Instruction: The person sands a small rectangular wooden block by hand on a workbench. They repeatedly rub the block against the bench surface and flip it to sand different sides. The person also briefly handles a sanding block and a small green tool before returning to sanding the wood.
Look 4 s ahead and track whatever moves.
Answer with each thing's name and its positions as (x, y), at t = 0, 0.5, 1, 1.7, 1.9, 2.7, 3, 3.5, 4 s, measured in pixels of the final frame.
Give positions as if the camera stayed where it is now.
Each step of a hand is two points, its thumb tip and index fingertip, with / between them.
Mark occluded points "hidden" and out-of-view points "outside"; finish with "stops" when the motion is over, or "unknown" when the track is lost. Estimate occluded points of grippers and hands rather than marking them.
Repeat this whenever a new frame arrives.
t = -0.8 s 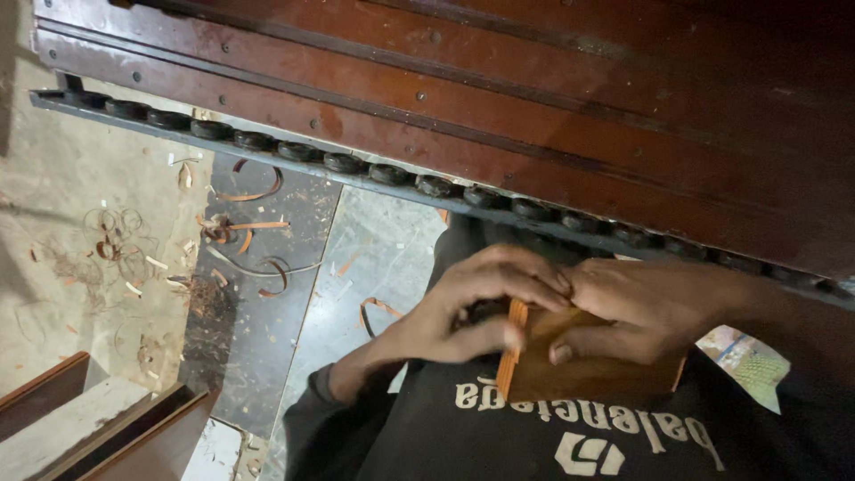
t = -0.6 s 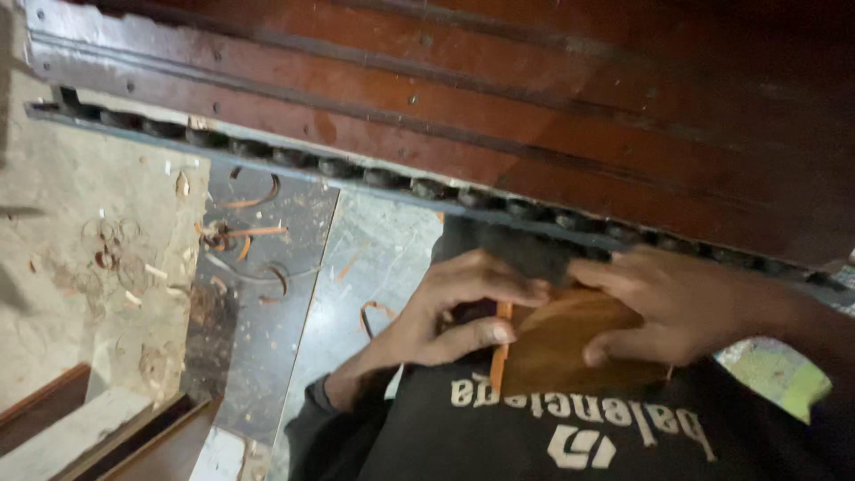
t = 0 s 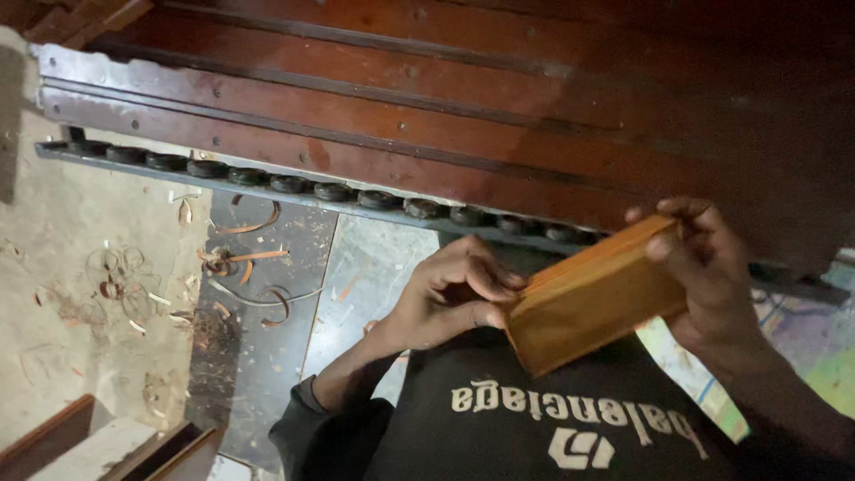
golden-brown wooden block with orange edges: (594, 297) (582, 284) (567, 303) (587, 373) (580, 374) (591, 326) (600, 341) (432, 291) (62, 75)
left hand: (496, 329)/(502, 306) (538, 367)/(505, 220) (536, 225)/(522, 226) (505, 382)/(531, 337) (512, 349)/(508, 342) (554, 394)/(522, 218) (538, 348)/(550, 249) (463, 213)/(421, 156) (200, 128)/(152, 109)
right hand: (650, 259)/(651, 229) (583, 233)/(599, 196) (571, 255)/(591, 201) (608, 379)/(588, 328) (603, 370)/(593, 323) (590, 230)/(622, 202) (590, 261)/(619, 233) (530, 126)/(554, 101) (158, 12)/outside

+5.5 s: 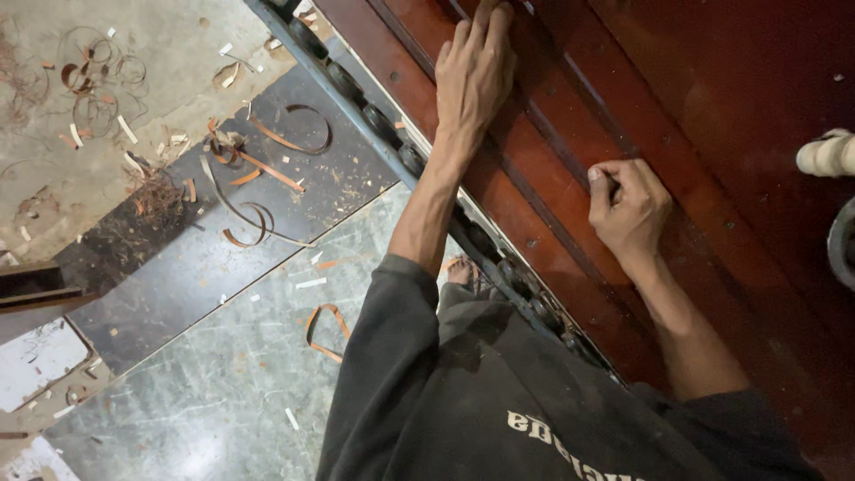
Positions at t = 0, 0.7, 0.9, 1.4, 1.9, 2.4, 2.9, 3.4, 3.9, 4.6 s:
left hand: (502, 49)/(501, 15) (507, 28)/outside (512, 22)/outside outside outside outside (652, 195)/(653, 162) outside outside outside
right hand: (595, 171)/(601, 175) (590, 172)/(595, 173) (590, 170)/(594, 173) (590, 164)/(596, 167) (589, 166)/(594, 163) (588, 157)/(594, 164) (656, 229)/(644, 200) (614, 264)/(611, 256) (621, 273)/(619, 267) (620, 260)/(619, 253)

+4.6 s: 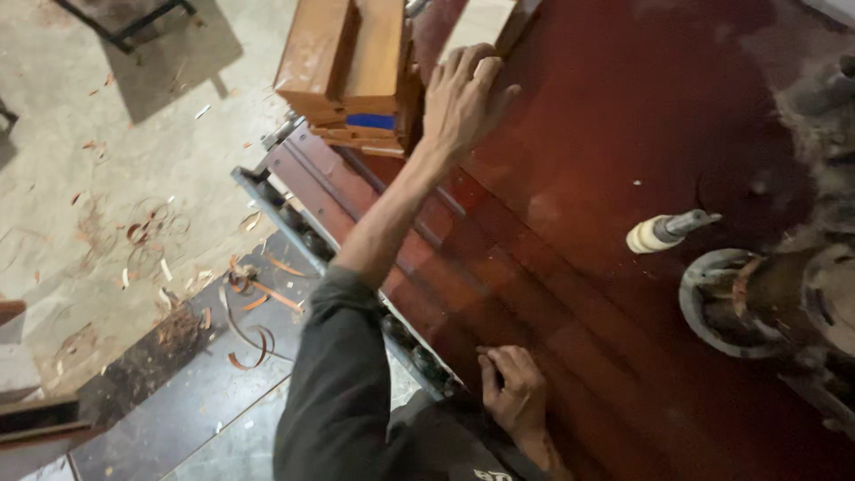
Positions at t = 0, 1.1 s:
left hand: (499, 88)/(484, 60) (467, 334)/(457, 306)
right hand: (485, 358)/(485, 352) (541, 443)/(564, 428)

